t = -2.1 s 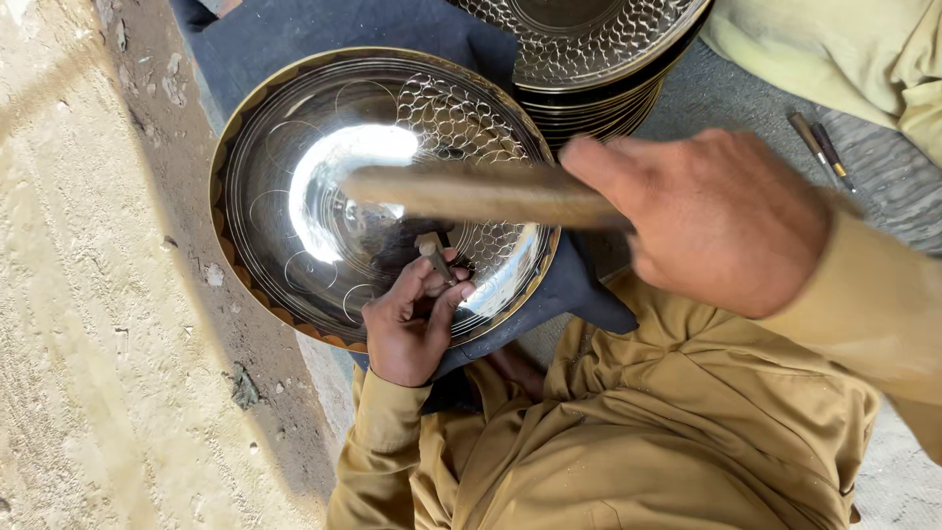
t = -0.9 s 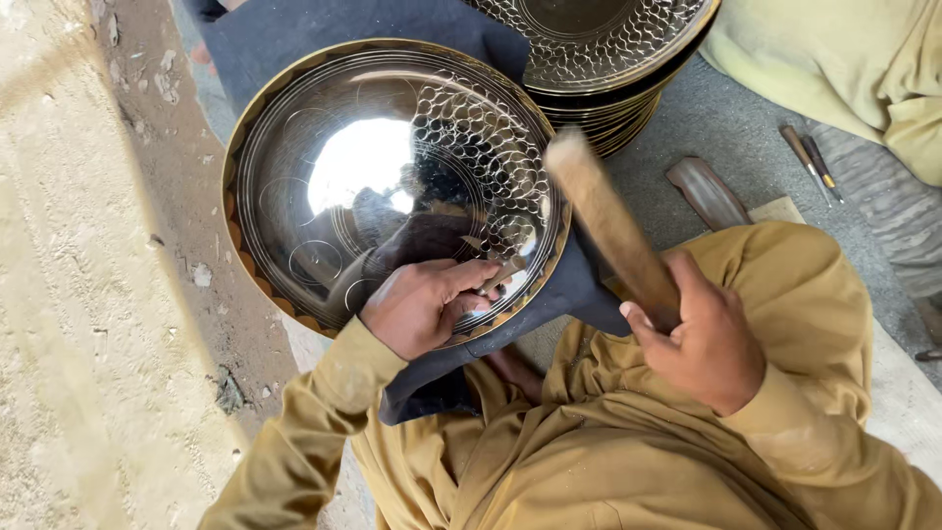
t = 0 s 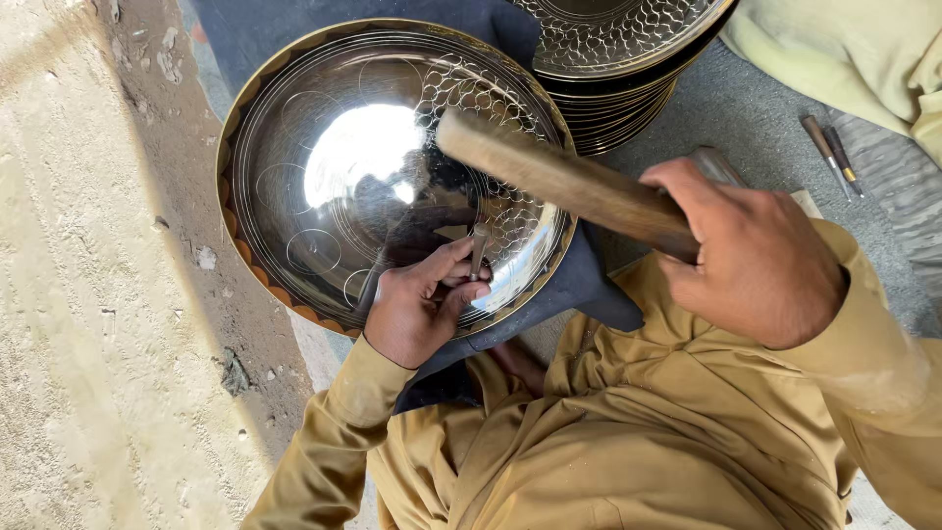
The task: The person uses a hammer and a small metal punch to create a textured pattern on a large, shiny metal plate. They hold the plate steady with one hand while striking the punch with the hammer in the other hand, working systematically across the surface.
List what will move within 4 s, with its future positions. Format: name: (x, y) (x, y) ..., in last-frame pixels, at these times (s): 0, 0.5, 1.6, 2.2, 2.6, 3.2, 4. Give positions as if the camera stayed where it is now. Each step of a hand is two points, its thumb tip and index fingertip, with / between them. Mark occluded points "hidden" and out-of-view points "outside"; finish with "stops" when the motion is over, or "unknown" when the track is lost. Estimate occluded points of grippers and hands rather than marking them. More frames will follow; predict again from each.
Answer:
wooden mallet stick: (626, 206) (607, 301) (630, 294) (614, 225) (591, 243) (636, 337) (587, 360)
small metal punch: (477, 255) (509, 284) (512, 281) (472, 266) (477, 274) (509, 316) (312, 258)
left hand: (479, 291)/(475, 236) (499, 310)/(525, 269) (490, 309)/(522, 266) (472, 299)/(476, 249) (477, 301)/(483, 248) (481, 326)/(521, 304) (364, 272)/(334, 241)
right hand: (659, 255)/(654, 188) (631, 347)/(631, 302) (622, 327)/(651, 299) (626, 292)/(634, 249) (630, 279)/(623, 232) (623, 349)/(651, 311) (611, 359)/(574, 314)

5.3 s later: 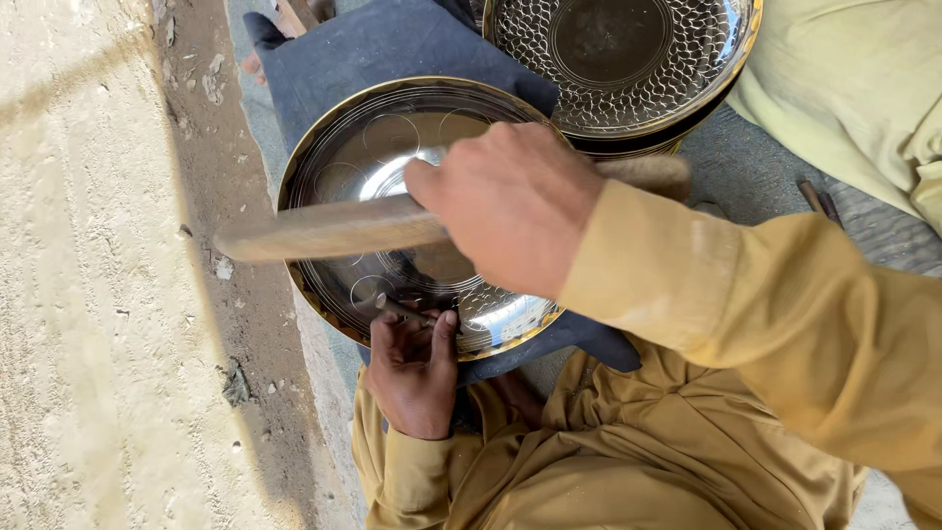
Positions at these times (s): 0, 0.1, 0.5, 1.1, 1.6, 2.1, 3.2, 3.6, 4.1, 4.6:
wooden mallet stick: (456, 211) (533, 209) (537, 209) (616, 290) (610, 261) (597, 269) (563, 224) (492, 215) (570, 202) (581, 230)
small metal punch: (408, 312) (414, 310) (425, 300) (480, 287) (453, 296) (469, 286) (449, 288) (423, 296) (432, 299) (465, 284)
left hand: (449, 316)/(422, 313) (450, 314)/(422, 312) (459, 315)/(428, 290) (480, 322)/(480, 272) (475, 321)/(461, 278) (474, 321)/(468, 277) (472, 315)/(456, 270) (461, 315)/(437, 291) (464, 311)/(435, 293) (482, 314)/(470, 276)
right hand: (466, 208)/(442, 184) (515, 248)/(510, 227) (543, 210)/(514, 180) (658, 323)/(639, 275) (620, 309)/(640, 257) (636, 303)/(607, 256) (613, 264)/(589, 215) (538, 243)/(507, 214) (524, 207)/(506, 193) (643, 263)/(608, 228)

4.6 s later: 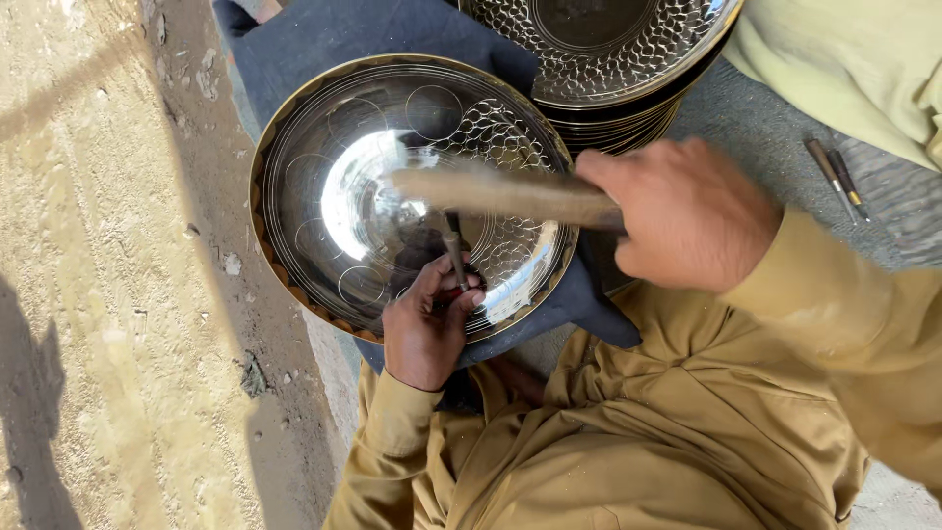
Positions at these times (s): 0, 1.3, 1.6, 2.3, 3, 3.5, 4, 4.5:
wooden mallet stick: (574, 202) (576, 215) (496, 173) (613, 211) (519, 187) (455, 156) (604, 178) (653, 281)
small metal punch: (458, 264) (445, 284) (416, 290) (459, 274) (433, 292) (447, 276) (461, 260) (519, 276)
left hand: (477, 293)/(463, 255) (467, 302)/(440, 269) (457, 296)/(419, 285) (477, 296)/(458, 254) (468, 293)/(430, 284) (466, 280)/(428, 278) (492, 286)/(466, 249) (515, 306)/(528, 264)
right hand: (640, 235)/(602, 199) (590, 221)/(545, 193) (498, 190)/(475, 169) (621, 222)/(576, 185) (491, 204)/(488, 190) (446, 221)/(435, 192) (618, 202)/(586, 176) (666, 328)/(676, 284)

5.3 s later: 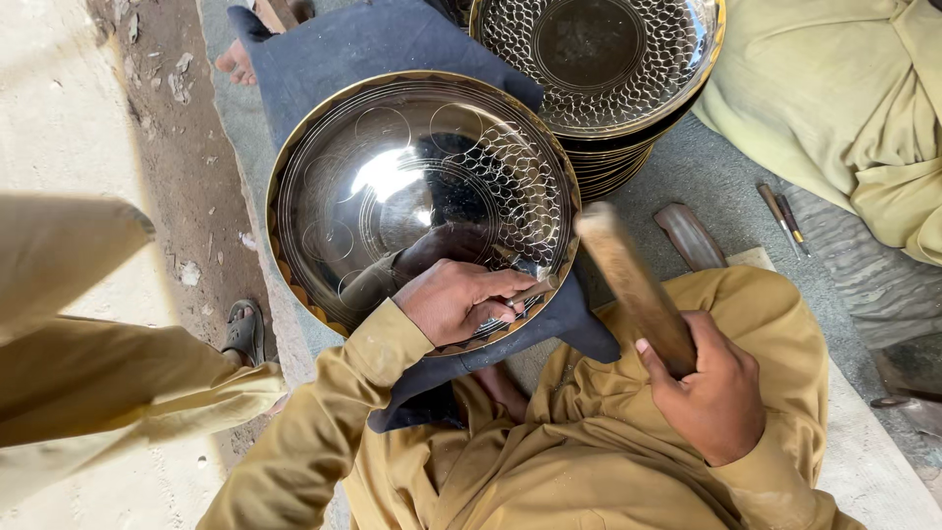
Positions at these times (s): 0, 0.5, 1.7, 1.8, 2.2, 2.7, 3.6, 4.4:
wooden mallet stick: (651, 309) (624, 250) (642, 340) (678, 327) (637, 342) (643, 312) (655, 289) (647, 329)
small metal punch: (527, 291) (470, 269) (546, 306) (550, 300) (550, 311) (530, 279) (519, 273) (558, 291)
left hand: (511, 312)/(538, 275) (494, 293)/(476, 254) (529, 322)/(561, 294) (531, 318)/(560, 287) (514, 319)/(562, 306) (519, 294)/(536, 259) (519, 295)/(525, 253) (520, 299)/(560, 278)
right hand: (644, 342)/(671, 326) (648, 297)/(654, 243) (652, 372)/(671, 345) (656, 362)/(686, 344) (652, 368)/(673, 342) (661, 346)/(677, 318) (706, 337)/(698, 282) (649, 360)/(670, 331)

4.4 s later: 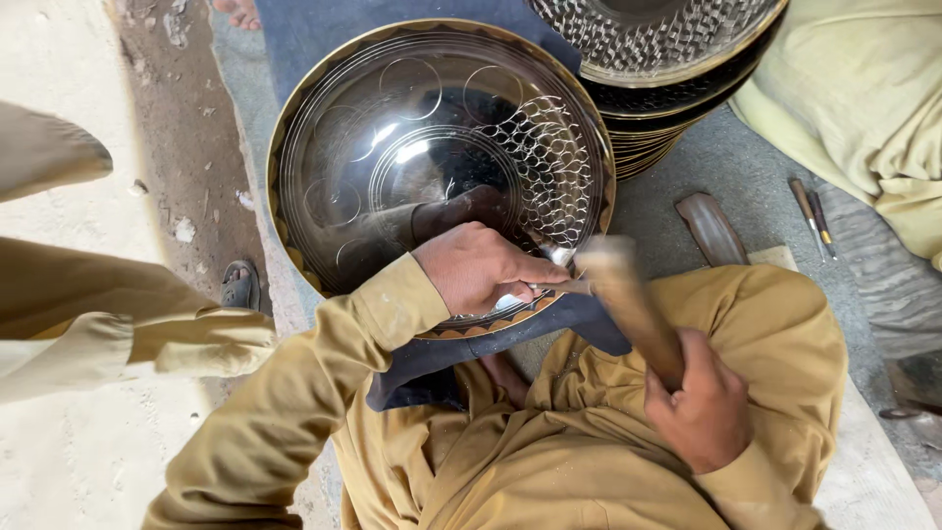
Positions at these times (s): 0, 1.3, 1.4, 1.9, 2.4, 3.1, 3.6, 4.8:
wooden mallet stick: (648, 327) (641, 211) (613, 190) (629, 202) (632, 256) (671, 265) (648, 245) (619, 238)
small metal punch: (559, 286) (437, 254) (439, 256) (441, 254) (483, 257) (501, 251) (456, 251) (477, 256)
left hand: (520, 292)/(563, 272) (466, 264)/(435, 242) (465, 264)/(434, 247) (471, 262)/(450, 245) (483, 277)/(486, 242) (484, 272)/(505, 233) (472, 265)/(464, 230) (489, 282)/(484, 234)
right hand: (648, 358)/(671, 330) (662, 255)/(685, 200) (655, 244)/(667, 185) (631, 209)/(627, 181) (673, 309)/(671, 245) (672, 303)/(702, 264) (676, 283)/(666, 225) (685, 305)/(669, 250)

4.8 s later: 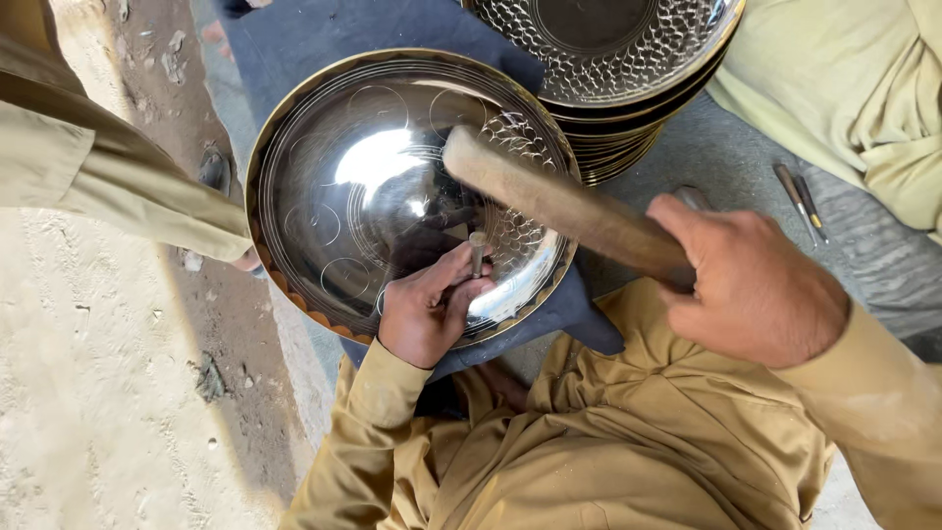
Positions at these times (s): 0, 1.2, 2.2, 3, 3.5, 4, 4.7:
wooden mallet stick: (618, 233) (650, 309) (604, 229) (563, 233) (533, 192) (604, 193) (618, 305)
small metal punch: (477, 256) (275, 323) (281, 325) (448, 277) (432, 282) (441, 276) (511, 284)
shiny gold-rimmed metal plate: (414, 199) (414, 199) (459, 213) (434, 202) stops
left hand: (491, 281)/(483, 234) (323, 323)/(277, 297) (331, 320)/(309, 303) (459, 303)/(448, 263) (458, 294)/(427, 273) (465, 293)/(440, 265) (497, 307)/(518, 267)
right hand: (688, 296)/(669, 242) (654, 306)/(646, 284) (592, 297)/(605, 260) (608, 263)/(570, 198) (498, 193)/(489, 176) (606, 201)/(566, 171) (629, 346)/(643, 318)

